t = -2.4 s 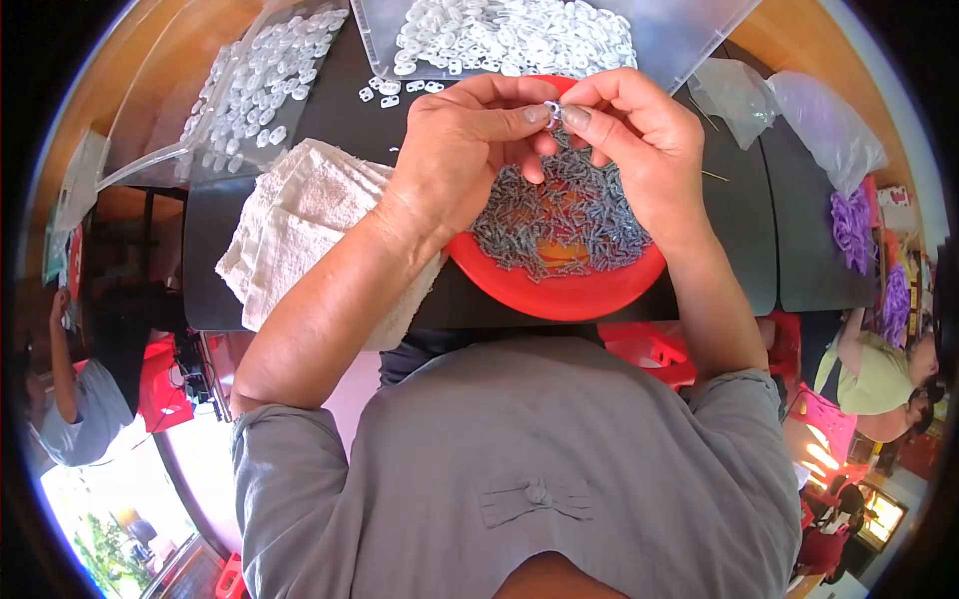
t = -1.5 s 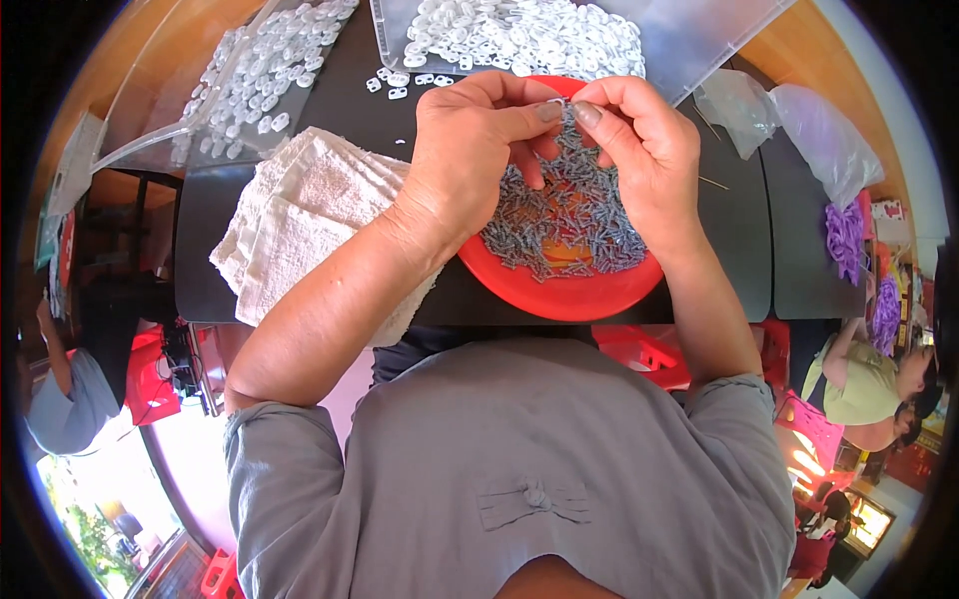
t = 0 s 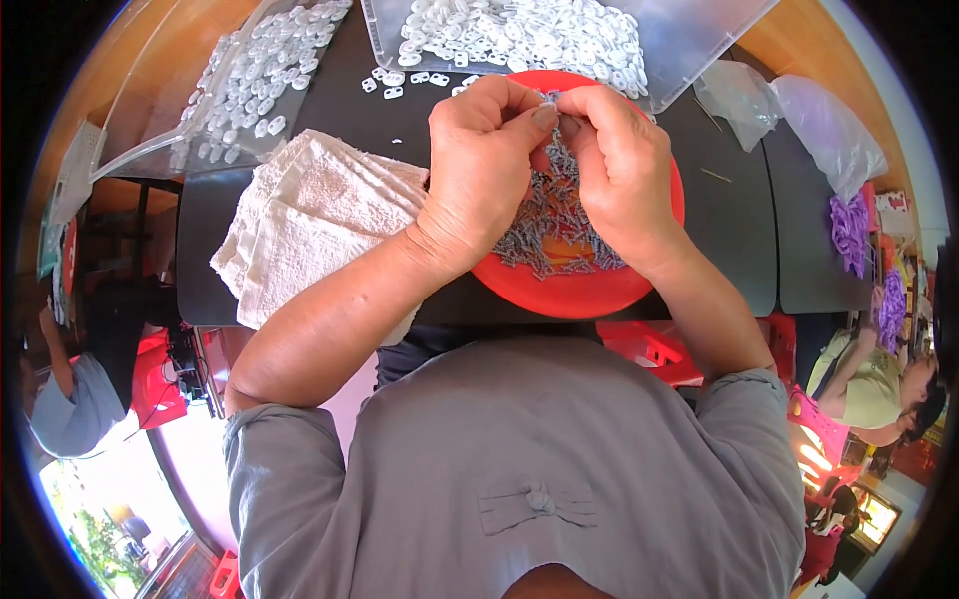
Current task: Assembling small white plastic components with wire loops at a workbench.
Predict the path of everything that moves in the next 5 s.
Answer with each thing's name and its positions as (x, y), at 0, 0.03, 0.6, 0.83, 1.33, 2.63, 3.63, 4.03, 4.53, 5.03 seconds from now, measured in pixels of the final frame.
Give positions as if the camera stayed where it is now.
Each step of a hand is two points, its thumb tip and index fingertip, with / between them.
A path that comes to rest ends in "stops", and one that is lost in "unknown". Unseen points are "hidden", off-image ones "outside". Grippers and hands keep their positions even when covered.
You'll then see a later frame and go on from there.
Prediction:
right hand: (575, 120)/(566, 106) (574, 119)/(565, 106) (576, 104)/(566, 99) (575, 110)/(574, 109) (570, 109)/(565, 108) (579, 131)/(562, 120) (570, 51)/(564, 45) (579, 51)/(559, 44) (563, 59)/(558, 48) (574, 57)/(559, 52)

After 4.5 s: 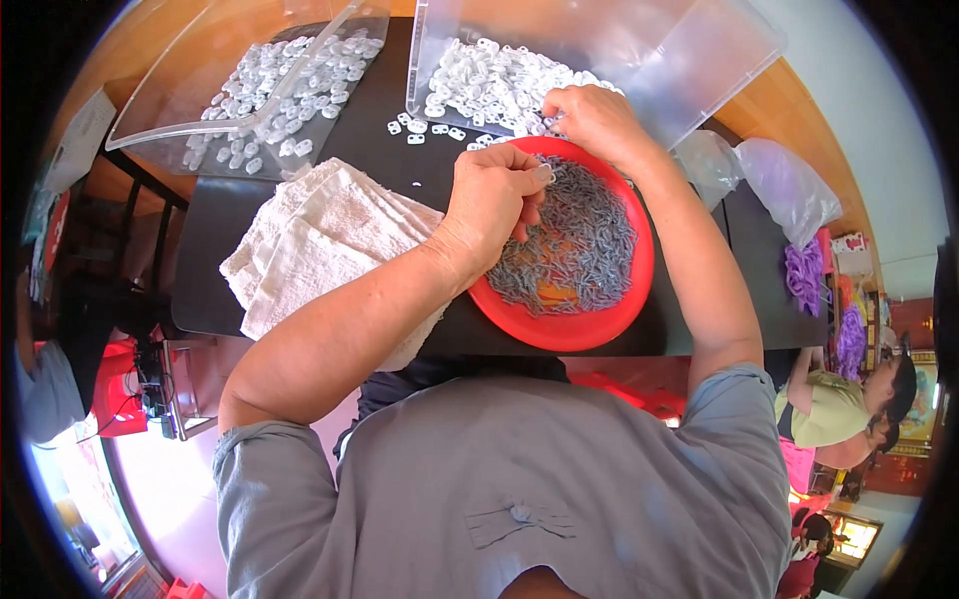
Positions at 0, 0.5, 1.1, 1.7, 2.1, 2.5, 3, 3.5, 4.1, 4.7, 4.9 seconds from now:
small white two-hole plastic plate: (548, 174) (549, 172) (546, 174) (556, 182) (553, 182) (529, 145) hidden hidden (556, 144) (561, 140) (576, 142)
white oval plastic cap: hidden hidden hidden hidden hidden (560, 118) (512, 174) (577, 128) (579, 135) (568, 138) (580, 138)
left hand: (549, 169)/(544, 179) (549, 169)/(546, 178) (547, 170)/(544, 179) (554, 178)/(550, 188) (551, 178)/(548, 188) (528, 140)/(529, 151) (497, 99)/(519, 108) (524, 122)/(534, 131) (552, 143)/(553, 153) (552, 144)/(553, 155) (574, 155)/(566, 151)
right hand: (558, 125)/(554, 114) (567, 124)/(554, 118) (563, 121)/(555, 116) (536, 126)/(515, 121) (531, 128)/(516, 123) (566, 120)/(563, 110) (523, 171)/(512, 151) (581, 135)/(571, 116) (590, 139)/(577, 122) (587, 141)/(570, 137) (596, 139)/(578, 145)

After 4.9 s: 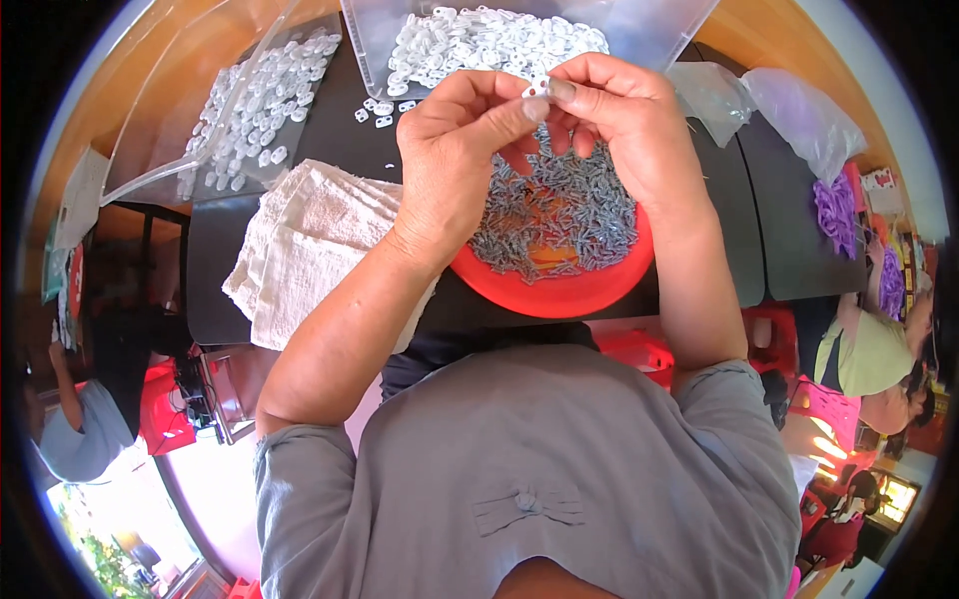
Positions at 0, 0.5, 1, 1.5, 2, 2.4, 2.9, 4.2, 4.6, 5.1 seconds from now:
small white two-hole plastic plate: (536, 90) (540, 116) (533, 128) (272, 51) hidden hidden hidden hidden hidden hidden
white oval plastic cap: (539, 85) (538, 114) (533, 127) (272, 50) hidden hidden hidden hidden hidden hidden
left hand: (535, 104)/(528, 102) (555, 137)/(540, 100) (549, 146)/(533, 115) (292, 52)/(277, 38) (331, 66)/(321, 57) (392, 111)/(395, 110) (379, 110)/(386, 109) (522, 126)/(521, 133) (524, 126)/(526, 135) (518, 118)/(526, 127)
right hand: (557, 82)/(542, 93) (555, 102)/(548, 131) (548, 114)/(541, 141) (543, 114)/(548, 128) (438, 95)/(435, 94) (450, 100)/(447, 96) (450, 99)/(443, 98) (561, 146)/(566, 137) (553, 129)/(555, 122) (548, 119)/(545, 114)

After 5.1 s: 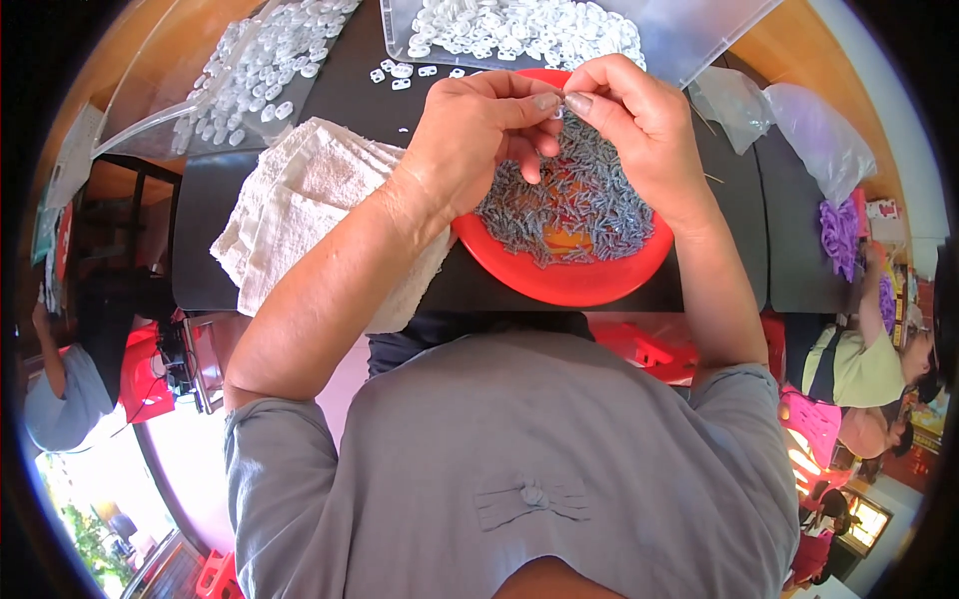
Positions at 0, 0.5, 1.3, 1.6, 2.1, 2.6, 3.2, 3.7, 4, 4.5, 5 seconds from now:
small white two-hole plastic plate: (557, 108) (557, 97) (542, 91) (549, 101) (549, 100) (543, 111) (545, 104) (549, 109) (546, 111) (545, 104) (551, 111)
short grey wire loop: (563, 97) (566, 92) (552, 90) (556, 95) (556, 99) (548, 108) (551, 101) (552, 108) (549, 110) (548, 102) (555, 108)
left hand: (548, 94)/(555, 104) (549, 93)/(554, 103) (535, 86)/(540, 94) (543, 93)/(547, 103) (546, 100)/(547, 113) (542, 112)/(540, 122) (545, 105)/(545, 119) (549, 110)/(546, 125) (544, 113)/(540, 128) (549, 104)/(546, 120) (551, 111)/(548, 124)
right hand: (580, 99)/(578, 94) (579, 94)/(583, 92) (570, 91)/(567, 86) (577, 93)/(570, 86) (581, 100)/(570, 90) (573, 109)/(560, 95) (579, 103)/(568, 93) (573, 108)/(566, 97) (574, 114)/(559, 102) (586, 93)/(575, 81) (584, 112)/(571, 97)

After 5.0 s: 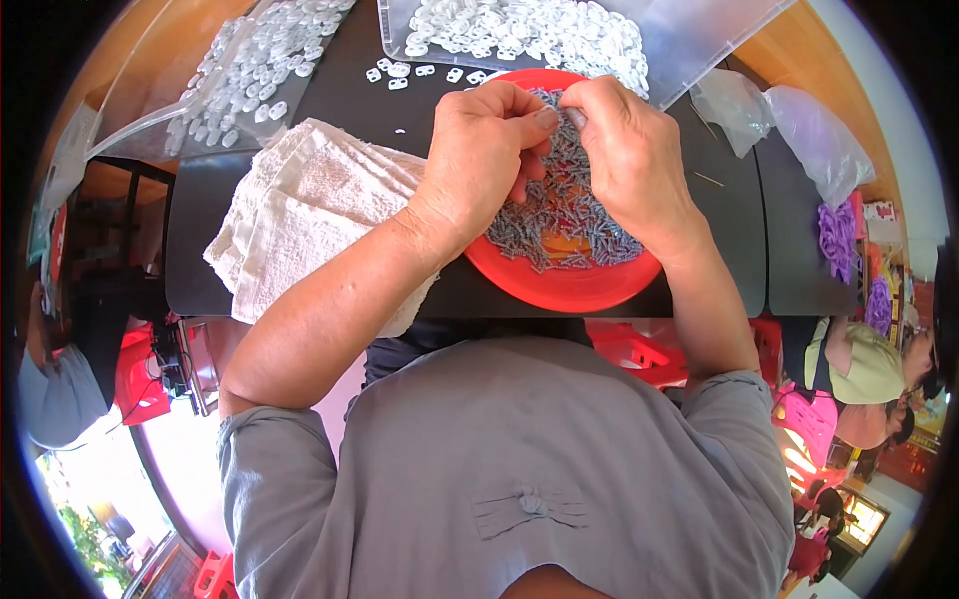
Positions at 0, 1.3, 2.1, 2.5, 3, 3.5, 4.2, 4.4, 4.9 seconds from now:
small white two-hole plastic plate: (553, 114) (555, 117) (557, 122) (553, 107) (547, 100) (550, 102) (515, 109) (519, 108) (516, 97)
white oval plastic cap: hidden hidden outside (574, 17) (564, 93) (561, 101) (625, 71) (616, 77) (592, 100)
short grey wire loop: (557, 111) (556, 115) (559, 120) (555, 106) (549, 98) (535, 103) (515, 109) hidden hidden
left hand: (553, 113)/(550, 127) (552, 114)/(549, 126) (553, 115)/(549, 128) (547, 105)/(543, 116) (549, 104)/(542, 109) (547, 100)/(548, 112) (523, 50)/(519, 39) (513, 109)/(512, 92) (508, 106)/(500, 95)
right hand: (587, 115)/(574, 100) (499, 17)/(500, 6) (557, 2)/outside (588, 15)/(578, 11) (574, 90)/(564, 82) (570, 101)/(557, 86) (635, 72)/(608, 53) (626, 77)/(598, 62) (597, 97)/(578, 91)

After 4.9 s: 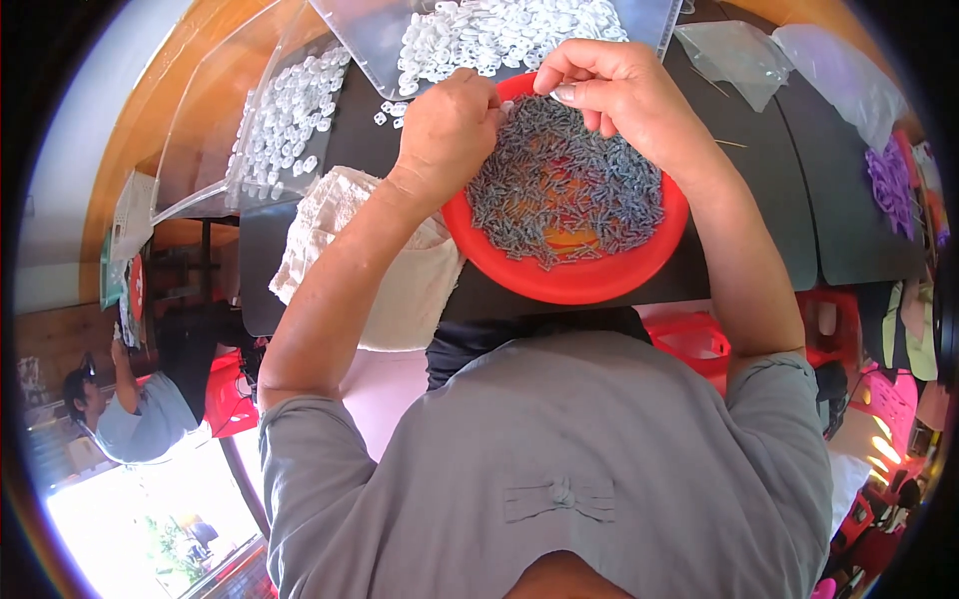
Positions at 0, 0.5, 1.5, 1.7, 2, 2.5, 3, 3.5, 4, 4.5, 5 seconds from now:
small white two-hole plastic plate: (505, 108) (508, 101) (518, 102) (509, 96) (507, 98) (507, 94) (493, 78) (490, 86) (498, 94) (504, 96) (518, 104)
white oval plastic cap: (559, 94) (565, 86) (531, 105) (537, 92) (534, 85) (535, 79) (484, 146) (487, 151) (532, 84) (545, 96) (537, 94)
left hand: (502, 118)/(492, 110) (510, 109)/(503, 103) (510, 100)/(519, 111) (501, 97)/(513, 112) (494, 93)/(510, 111) (497, 95)/(512, 103) (474, 86)/(504, 80) (472, 95)/(494, 93) (487, 95)/(505, 102) (504, 103)/(506, 104) (515, 105)/(516, 94)
right hand: (562, 90)/(543, 90) (568, 84)/(553, 85) (533, 98)/(537, 114) (543, 87)/(537, 92) (548, 85)/(527, 71) (548, 73)/(527, 64) (504, 132)/(489, 122) (505, 152)/(486, 141) (539, 81)/(526, 69) (545, 78)/(535, 81) (546, 83)/(546, 89)

